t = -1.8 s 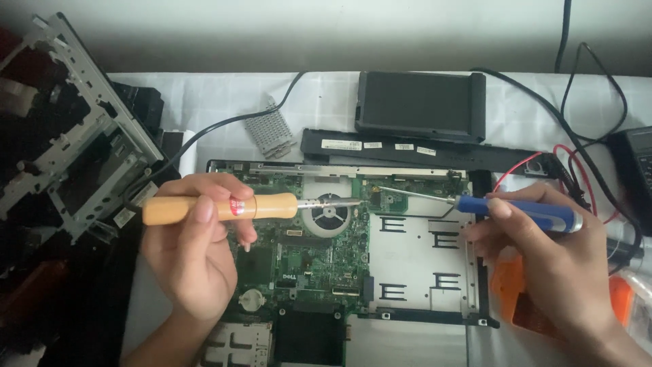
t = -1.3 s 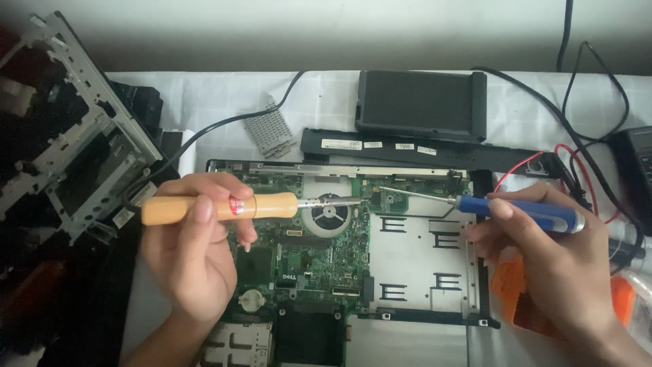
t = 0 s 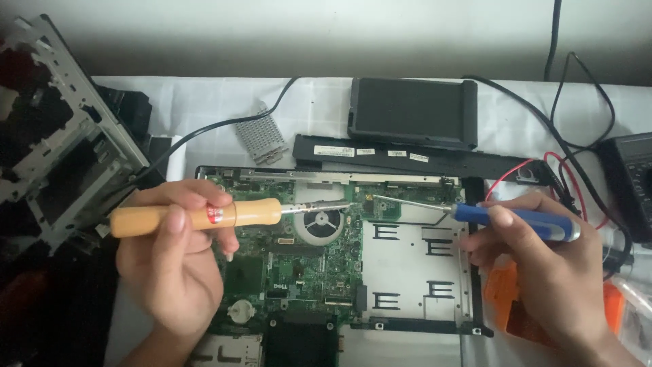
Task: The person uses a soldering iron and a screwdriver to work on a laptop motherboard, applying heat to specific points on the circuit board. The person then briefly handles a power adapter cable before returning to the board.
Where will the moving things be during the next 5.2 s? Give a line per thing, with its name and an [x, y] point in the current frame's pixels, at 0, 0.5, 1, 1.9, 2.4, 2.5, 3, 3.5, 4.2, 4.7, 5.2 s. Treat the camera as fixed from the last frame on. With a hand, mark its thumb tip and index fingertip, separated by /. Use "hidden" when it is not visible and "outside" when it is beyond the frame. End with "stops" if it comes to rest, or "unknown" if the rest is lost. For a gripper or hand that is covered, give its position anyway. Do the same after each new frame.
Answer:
left hand: [176, 214]/[199, 209] [163, 221]/[184, 219] [161, 226]/[180, 220] [175, 225]/[195, 226] [185, 229]/[204, 228] [189, 230]/[208, 226] [189, 226]/[209, 222] [186, 222]/[202, 226] [184, 219]/[204, 219] [181, 222]/[199, 222] [188, 219]/[206, 219]
right hand: [495, 206]/[489, 220] [504, 203]/[492, 218] [506, 205]/[492, 212] [480, 218]/[481, 210] stops

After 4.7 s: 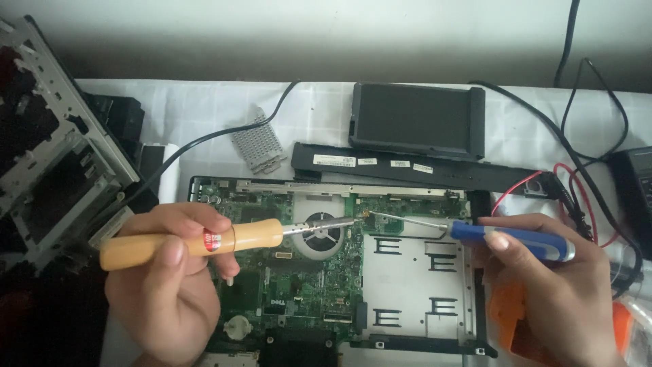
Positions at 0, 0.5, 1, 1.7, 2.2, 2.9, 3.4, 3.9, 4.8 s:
wooden-handled soldering iron: [233, 239] [237, 236] [237, 239] [237, 236] [237, 237] [228, 236] [212, 233] [205, 231] [183, 230]
blue-handled screwdriver: [474, 232] [473, 234] [472, 234] [473, 233] [476, 233] [479, 234] [476, 231] [472, 231] [497, 223]
left hand: [172, 244]/[191, 242] [179, 241]/[198, 239] [180, 244]/[202, 241] [180, 239]/[201, 238] [178, 241]/[201, 238] [165, 241]/[189, 236] [146, 239]/[166, 230] [139, 235]/[148, 214] [80, 249]/[68, 205]
right hand: [489, 232]/[485, 230] [488, 234]/[485, 229] [486, 234]/[482, 230] [491, 233]/[485, 229] [494, 231]/[488, 227] [497, 234]/[491, 225] [505, 233]/[492, 223] [493, 229]/[480, 221] [518, 224]/[508, 217]

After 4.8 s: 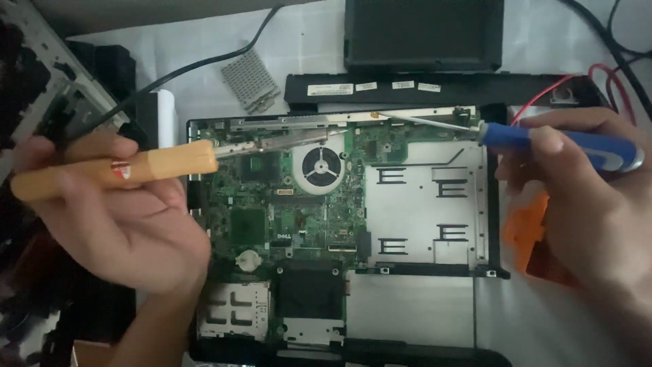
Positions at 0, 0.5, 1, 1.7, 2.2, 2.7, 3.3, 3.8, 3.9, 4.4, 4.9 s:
wooden-handled soldering iron: [173, 163] [181, 166] [187, 168] [193, 172] [199, 171] [203, 169] [210, 168] stops
blue-handled screwdriver: [509, 136] [498, 143] [494, 144] [490, 145] [490, 146] [492, 147] [492, 149] [490, 147] [491, 147] [491, 147] [496, 145]
left hand: [71, 178]/[55, 140] [80, 176]/[69, 140] [94, 174]/[80, 145] [105, 174]/[101, 156] [113, 173]/[112, 157] [118, 167]/[109, 154] [131, 166]/[117, 159] [139, 162]/[123, 154] stops
right hand: [532, 131]/[524, 129] [518, 137]/[516, 132] [509, 138]/[513, 131] [506, 136]/[510, 131] [505, 136]/[509, 133] [507, 136]/[508, 134] [506, 137]/[508, 138] [509, 138]/[515, 134] [507, 142]/[510, 137] [509, 134]/[504, 139] [510, 132]/[507, 141]

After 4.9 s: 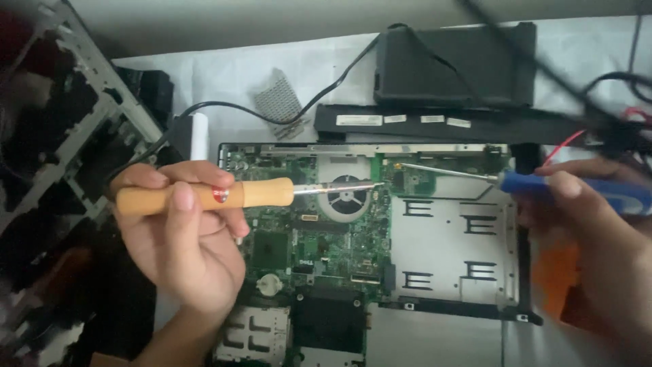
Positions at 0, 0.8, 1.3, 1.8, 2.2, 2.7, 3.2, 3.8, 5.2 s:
wooden-handled soldering iron: [249, 194] [246, 194] [244, 193] [242, 195] [232, 193] [234, 196] [234, 196] [220, 196] [216, 199]
blue-handled screwdriver: [530, 185] [529, 185] [524, 186] [541, 226] [601, 147] outside [597, 169] [454, 77] [542, 128]
black power cable: [530, 66] [530, 66] [530, 66] [441, 191] [548, 71] [586, 33] [570, 12] [559, 3] [551, 31]
left hand: [180, 189]/[166, 182] [182, 191]/[170, 185] [181, 190]/[169, 184] [174, 197]/[159, 186] [162, 197]/[146, 188] [167, 197]/[150, 190] [169, 199]/[151, 193] [157, 199]/[142, 193] [156, 203]/[138, 198]
right hand: [547, 173]/[541, 181] [547, 174]/[539, 181] [548, 171]/[539, 177] [568, 195]/[549, 202] outside/[622, 146] outside outside/[614, 167] [457, 133]/[443, 122] [567, 94]/[536, 119]

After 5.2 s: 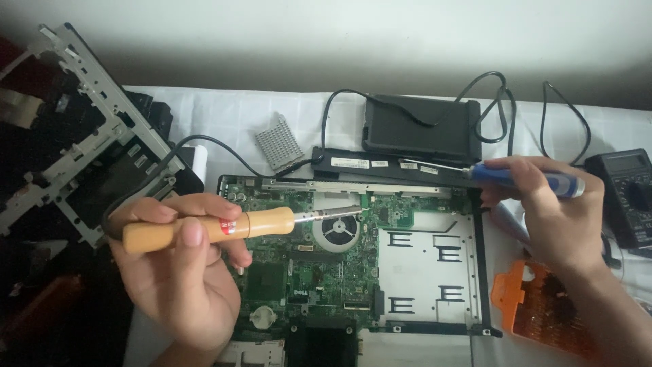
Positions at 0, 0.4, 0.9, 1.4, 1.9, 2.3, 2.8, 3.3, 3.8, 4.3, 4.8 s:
wooden-handled soldering iron: [249, 224] [248, 226] [248, 224] [251, 223] [235, 222] [252, 226] [272, 222] stops
blue-handled screwdriver: [493, 176] [491, 178] [489, 212] [470, 237] [482, 230] [474, 231] [472, 233] [470, 234] [470, 235] [474, 234] [476, 233]
left hand: [195, 226]/[174, 221] [193, 229]/[171, 223] [192, 226]/[171, 221] [197, 219]/[180, 215] [168, 219]/[162, 208] [192, 223]/[181, 212] [222, 218]/[207, 213] [222, 216]/[204, 211] [227, 215]/[210, 210] stops
right hand: [509, 154]/[487, 170] [506, 159]/[484, 172] [513, 194]/[485, 205] [496, 235]/[470, 224] [515, 223]/[483, 225] [500, 224]/[477, 225] [493, 225]/[476, 227] [487, 229]/[472, 229] [486, 232]/[471, 229] [492, 229]/[476, 230] [496, 225]/[477, 228]

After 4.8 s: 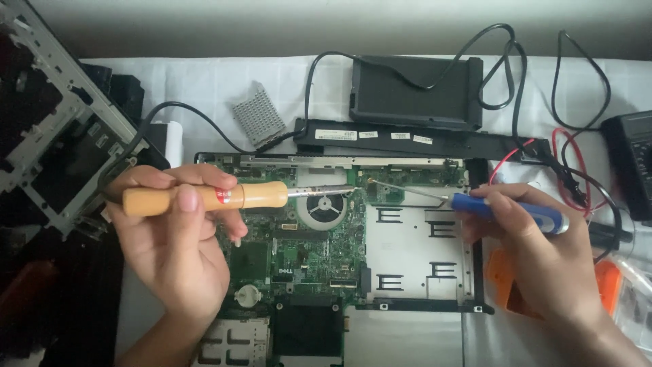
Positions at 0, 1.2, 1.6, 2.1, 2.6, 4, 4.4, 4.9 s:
right hand: [492, 195]/[473, 199] [497, 192]/[471, 197] [506, 187]/[477, 195] stops

